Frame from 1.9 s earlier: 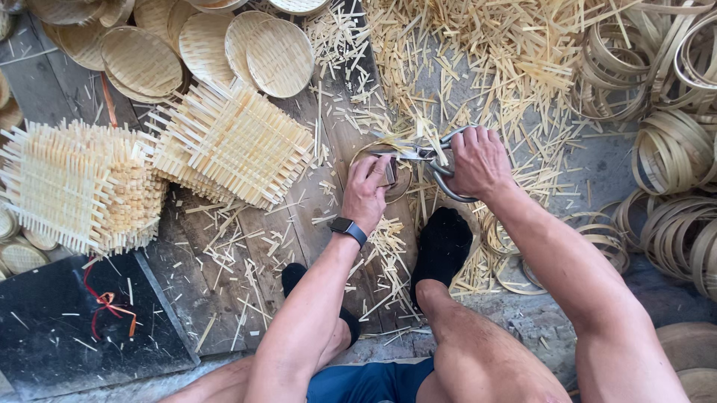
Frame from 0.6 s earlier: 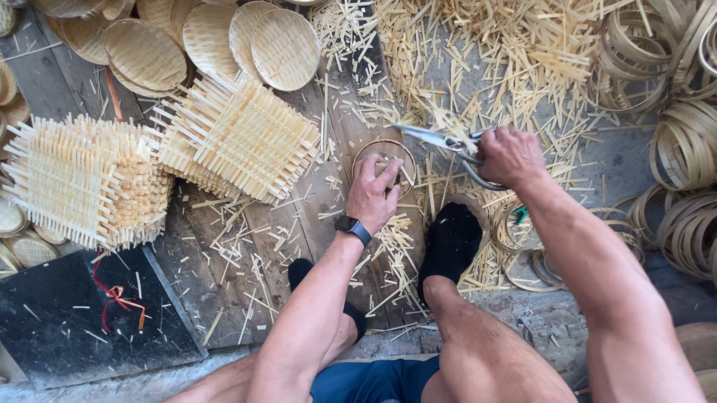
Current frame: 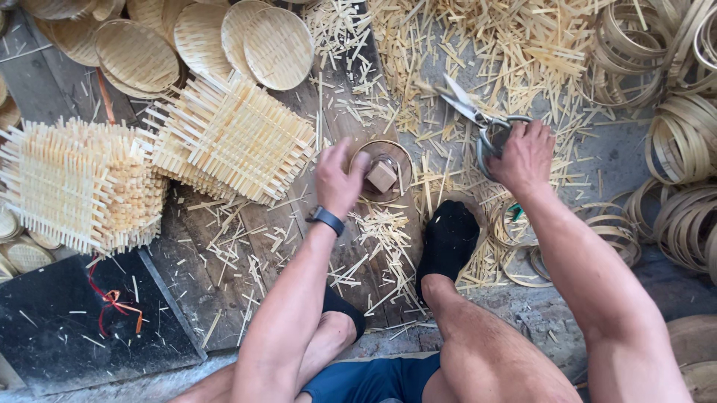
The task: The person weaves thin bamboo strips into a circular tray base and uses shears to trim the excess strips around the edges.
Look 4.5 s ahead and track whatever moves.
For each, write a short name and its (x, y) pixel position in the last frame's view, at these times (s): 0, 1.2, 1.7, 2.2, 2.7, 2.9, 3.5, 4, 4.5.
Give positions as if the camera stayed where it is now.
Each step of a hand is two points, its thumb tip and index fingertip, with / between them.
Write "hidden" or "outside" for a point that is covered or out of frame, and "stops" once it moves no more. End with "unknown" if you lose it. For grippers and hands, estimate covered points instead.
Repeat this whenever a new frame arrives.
round woven bamboo tray: (382, 171) (390, 169) (386, 174) outside hidden hidden hidden hidden hidden
wooden disc mold with block handle: (382, 174) (390, 170) (394, 180) (419, 173) (379, 179) (370, 171) (375, 169) hidden hidden
woven bamboo mat: (251, 137) (251, 137) (251, 137) (251, 137) (251, 137) (251, 137) (282, 143) (366, 171) (411, 158)
left hand: (365, 155)/(348, 137) (372, 188)/(376, 186) (386, 164)/(385, 145) outside (365, 167)/(365, 163) (277, 150)/(259, 145) (232, 149)/(223, 143) (342, 173)/(329, 156) (330, 155)/(307, 141)
right hand: (489, 151)/(514, 127) (409, 176)/(410, 183) (399, 183)/(399, 177) (442, 172)/(426, 173) (403, 165)/(392, 165) (390, 171)/(384, 173) (418, 152)/(407, 150) (399, 166)/(405, 149) (535, 165)/(545, 158)

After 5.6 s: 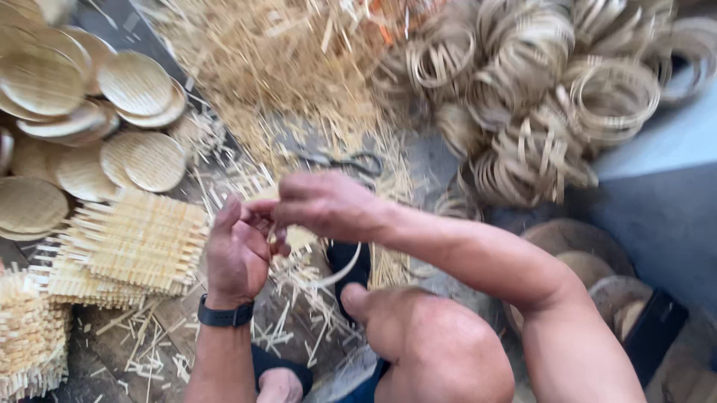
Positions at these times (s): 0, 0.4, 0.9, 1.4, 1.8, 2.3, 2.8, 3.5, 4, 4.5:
thin bamboo hoop: (318, 253) (296, 257) (204, 210) (252, 248) (259, 223) (284, 214) (288, 218) (290, 214) stops
left hand: (229, 201)/(269, 219) (202, 202)/(245, 232) (143, 220)/(167, 215) (201, 221)/(223, 231) (204, 201)/(219, 209) (260, 225)/(256, 221) (263, 229)/(260, 227) (267, 227)/(261, 224) (262, 215)/(258, 218) (267, 207)/(262, 202)
right hand: (290, 220)/(283, 217) (253, 238)/(252, 226) (235, 170)/(229, 193) (240, 191)/(261, 204) (245, 169)/(263, 185) (300, 196)/(305, 191) (305, 203)/(309, 197) (304, 197)/(306, 192) (302, 199)/(307, 195) (310, 192)/(321, 193)

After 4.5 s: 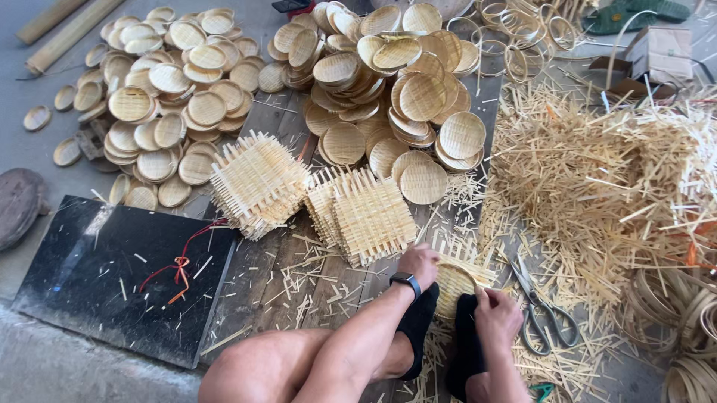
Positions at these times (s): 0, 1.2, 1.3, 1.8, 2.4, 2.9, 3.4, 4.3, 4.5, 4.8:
large metal shears: (536, 303) (536, 303) (536, 303) (536, 303) (536, 303) (518, 316) (490, 307) (489, 300) (492, 304) (484, 302)
woven bamboo mat: (454, 280) (451, 287) (455, 286) (450, 286) (453, 284) (456, 260) (451, 267) stops
thin bamboo hoop: (450, 289) (445, 295) (446, 293) (440, 292) (444, 283) (444, 269) (441, 278) stops
left hand: (439, 268)/(440, 261) (451, 268)/(445, 267) (445, 264)/(430, 264) (434, 263)/(427, 266) (425, 303)/(431, 304) (442, 283)/(450, 261) (447, 288)/(445, 268) (441, 296)/(453, 276) (454, 290)/(433, 259) (452, 294)/(442, 269)
right hand: (480, 293)/(485, 302) (465, 287)/(471, 299) (466, 282)/(470, 292) (465, 281)/(470, 291) (545, 338)/(554, 340) (513, 347)/(519, 339) (483, 319)/(502, 319) (495, 317)/(515, 311) (503, 317)/(515, 317) (492, 318)/(510, 315)

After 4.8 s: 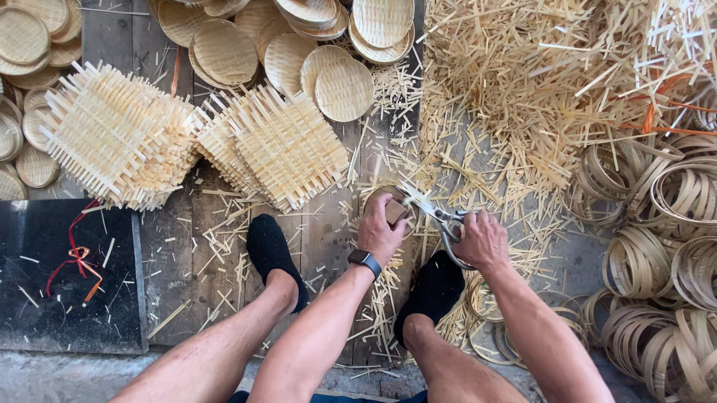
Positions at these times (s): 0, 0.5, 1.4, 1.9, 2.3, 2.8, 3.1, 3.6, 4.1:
large metal shears: (441, 218) (455, 218) (446, 214) (436, 214) (431, 212) (434, 215) (444, 217) (479, 194) (479, 194)
wooden disc mold with block handle: (391, 210) (390, 208) (387, 211) (384, 213) (382, 214) (382, 215) (383, 217) (387, 216) (408, 208)
woven bamboo mat: (390, 209) (390, 208) (387, 211) (384, 213) (382, 214) (382, 216) (382, 218) (387, 213) (407, 209)
thin bamboo hoop: (390, 209) (390, 208) (387, 211) (384, 213) (382, 214) (382, 216) (382, 218) (387, 213) (407, 208)
left hand: (405, 219)/(389, 194) (390, 231)/(404, 205) (402, 233)/(399, 205) (395, 228)/(393, 201) (381, 229)/(393, 204) (392, 230)/(399, 212) (379, 229)/(396, 215) (377, 199)/(371, 195) (397, 187)/(392, 189)
right hand: (452, 230)/(471, 221) (469, 228)/(485, 220) (458, 227)/(477, 218) (453, 232)/(470, 214) (442, 229)/(464, 209) (445, 227)/(465, 209) (450, 231)/(474, 229) (432, 220)/(437, 215) (425, 204)/(422, 206)

